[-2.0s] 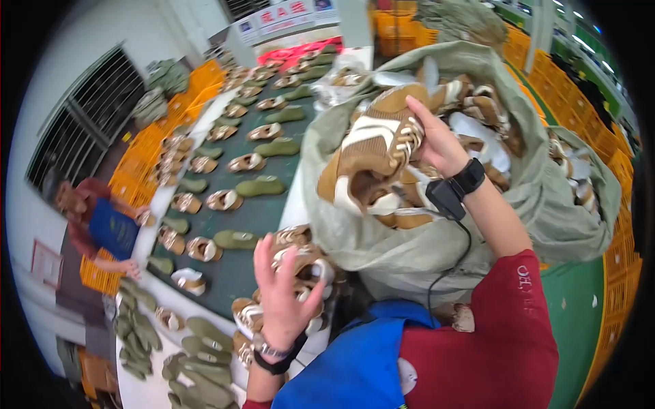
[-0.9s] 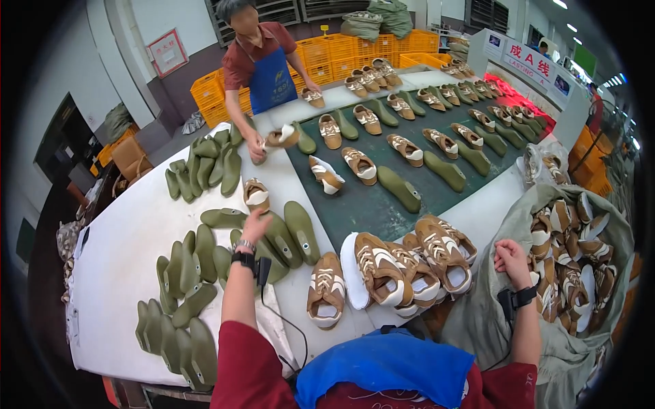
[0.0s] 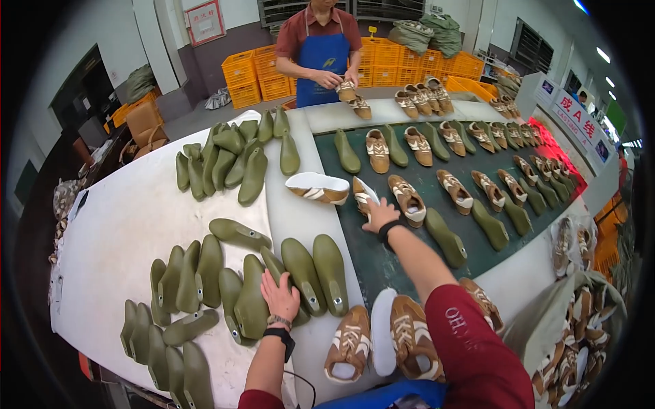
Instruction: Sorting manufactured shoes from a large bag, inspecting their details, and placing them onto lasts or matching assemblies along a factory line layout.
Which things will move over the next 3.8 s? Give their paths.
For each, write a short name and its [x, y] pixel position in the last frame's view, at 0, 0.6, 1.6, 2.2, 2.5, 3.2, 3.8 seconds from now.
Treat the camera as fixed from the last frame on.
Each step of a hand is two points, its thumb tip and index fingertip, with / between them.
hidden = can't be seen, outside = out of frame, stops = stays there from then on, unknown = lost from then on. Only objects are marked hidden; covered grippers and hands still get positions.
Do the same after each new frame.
brown and white sneaker upper: [412, 337] [412, 337] [412, 337] [412, 337] [403, 329] [421, 326] [392, 258]
brown and white sneaker upper: [365, 197] [319, 193] [371, 187] [371, 187] [371, 187] hidden hidden
green shoe last: [330, 273] [330, 273] [392, 241] [410, 243] stops
right hand: [367, 228]/[372, 200] [335, 204]/[333, 205] [400, 264]/[398, 261] [428, 297]/[424, 290] [420, 375]/[410, 361] [475, 302]/[466, 322] [398, 268]/[396, 258]

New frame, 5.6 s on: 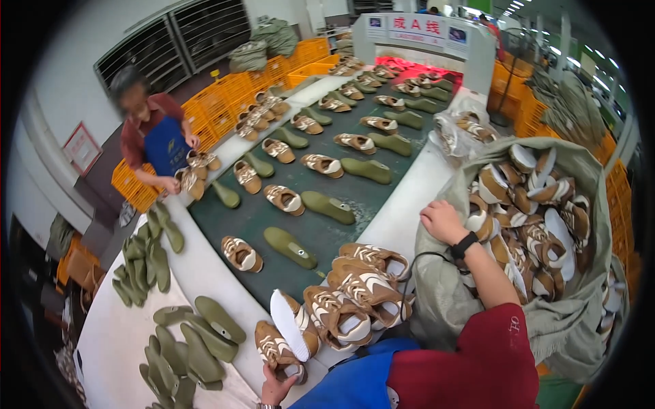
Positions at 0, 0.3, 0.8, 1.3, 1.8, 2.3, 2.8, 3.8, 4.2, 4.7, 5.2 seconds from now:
green shoe last: [220, 319] [220, 319] [220, 319] [220, 319] [220, 319] [220, 319] [220, 319] [218, 299] [252, 269] stops
left hand: [296, 379]/[268, 364] [293, 373]/[276, 359] [302, 375]/[271, 362] [323, 331]/[313, 311] [286, 313]/[298, 303] [325, 319]/[332, 314] [333, 332]/[340, 331] [235, 367]/[237, 358] [247, 373]/[247, 365] [262, 365]/[261, 355] [275, 366]/[271, 355]
right hand: [425, 218]/[425, 216] [386, 191]/[383, 186] [301, 216]/[290, 213] [242, 239]/[232, 233] [196, 281]/[191, 274] [176, 220]/[176, 221] [208, 100]/[206, 102] [230, 308]/[224, 306] [263, 287]/[256, 281] [265, 291]/[262, 292] [264, 287]/[259, 285]

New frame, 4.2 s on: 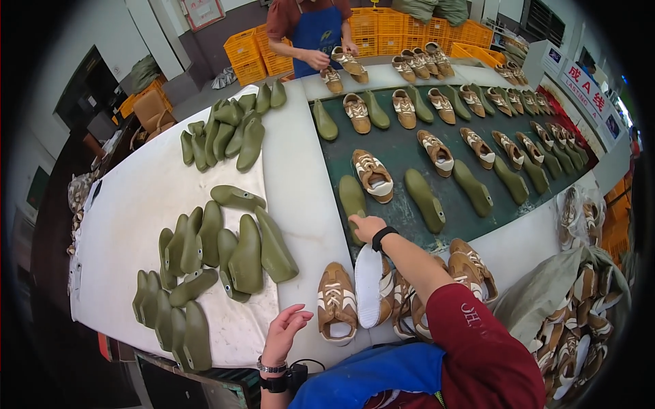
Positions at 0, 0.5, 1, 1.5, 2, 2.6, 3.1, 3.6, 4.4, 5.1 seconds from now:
brown and white sneaker upper: [372, 175] [372, 175] [372, 175] [376, 168] [386, 160] [399, 166] stops
green shoe last: [354, 204] [350, 205] [352, 205] [368, 212] stops
brown and white sneaker upper: [372, 285] [372, 285] [372, 285] [372, 285] [372, 285] [373, 284] [370, 281] [320, 297] [322, 306] [314, 385]
left hand: [300, 317]/[303, 307] [323, 318]/[326, 305] [334, 323]/[334, 309] [334, 330]/[330, 315] [339, 329]/[337, 314] [377, 326]/[378, 300] [374, 311]/[367, 287] [318, 289]/[325, 272] [302, 321]/[300, 300] [282, 365]/[289, 346]
right hand: [356, 228]/[351, 218] [355, 234]/[351, 232] [358, 230]/[353, 224] [390, 195]/[385, 194] [398, 182]/[389, 175] [467, 311]/[462, 297] [449, 315]/[454, 290] [463, 263]/[468, 258] [409, 281]/[411, 259] [338, 397]/[328, 385]

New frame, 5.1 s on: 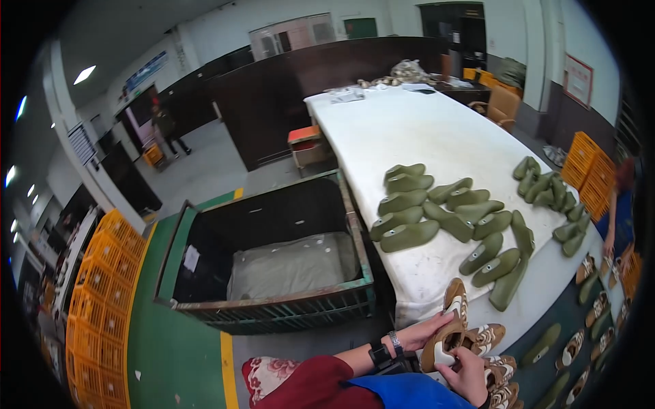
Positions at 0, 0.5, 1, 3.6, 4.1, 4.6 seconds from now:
brown and white sneaker upper: [442, 346] [441, 314] [551, 322] stops
left hand: [451, 314]/[457, 316] [438, 312]/[444, 315] [482, 319]/[484, 316] unknown
right hand: [438, 368]/[452, 356] [429, 370]/[435, 360] [535, 357]/[541, 348] unknown

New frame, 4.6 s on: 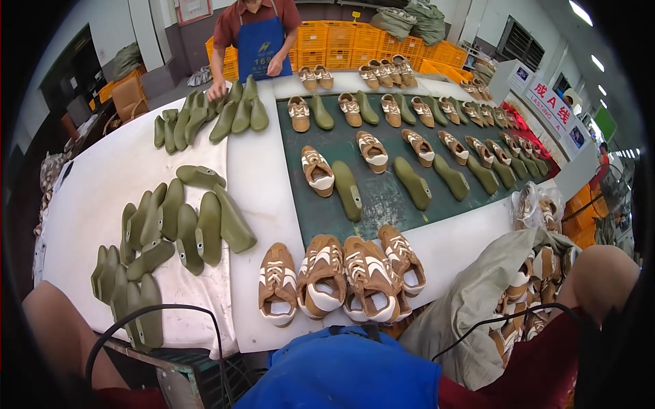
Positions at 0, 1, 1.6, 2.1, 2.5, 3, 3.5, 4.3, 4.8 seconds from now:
green shoe last: [233, 219] [236, 224] [256, 207] [256, 212] [258, 213] [262, 212] [281, 206] [302, 203] [313, 201]
left hand: [50, 161]/[67, 90] [250, 224]/[225, 208] [266, 225]/[257, 203] [264, 223]/[259, 203] [264, 224]/[257, 203] [268, 229]/[258, 207] [285, 222]/[280, 201] [301, 213]/[297, 195] [287, 239]/[289, 217]

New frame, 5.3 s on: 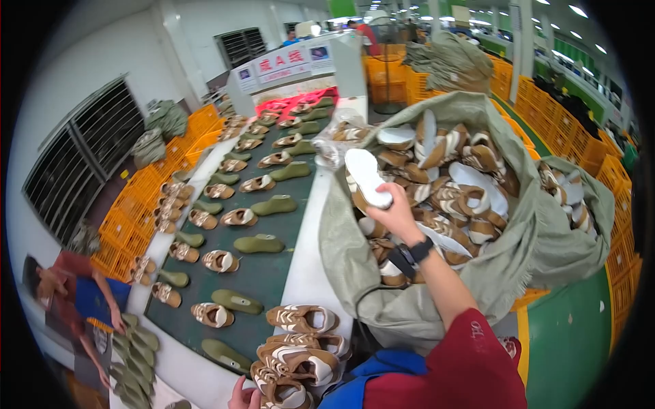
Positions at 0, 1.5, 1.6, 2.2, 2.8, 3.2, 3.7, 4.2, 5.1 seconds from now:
brown and white sneaker upper: [366, 180] [266, 347] [266, 346] [267, 306] [278, 293] [280, 292] [211, 330] [197, 340] [198, 336]
pair of green shoe lasts: hidden outside outside outside [214, 405] stops
green shoe last: [177, 408] [177, 408] [177, 408] [177, 408] [177, 408] outside outside outside outside
left hand: [258, 391]/[245, 376] outside outside outside outside [186, 398]/[180, 402] outside outside outside
right hand: [372, 210]/[381, 193] [301, 359]/[292, 349] [300, 359]/[292, 348] [291, 316]/[288, 311] [296, 303]/[295, 297] [300, 302]/[301, 296] [222, 337]/[223, 325] [215, 348]/[207, 345] [382, 208]/[374, 198]

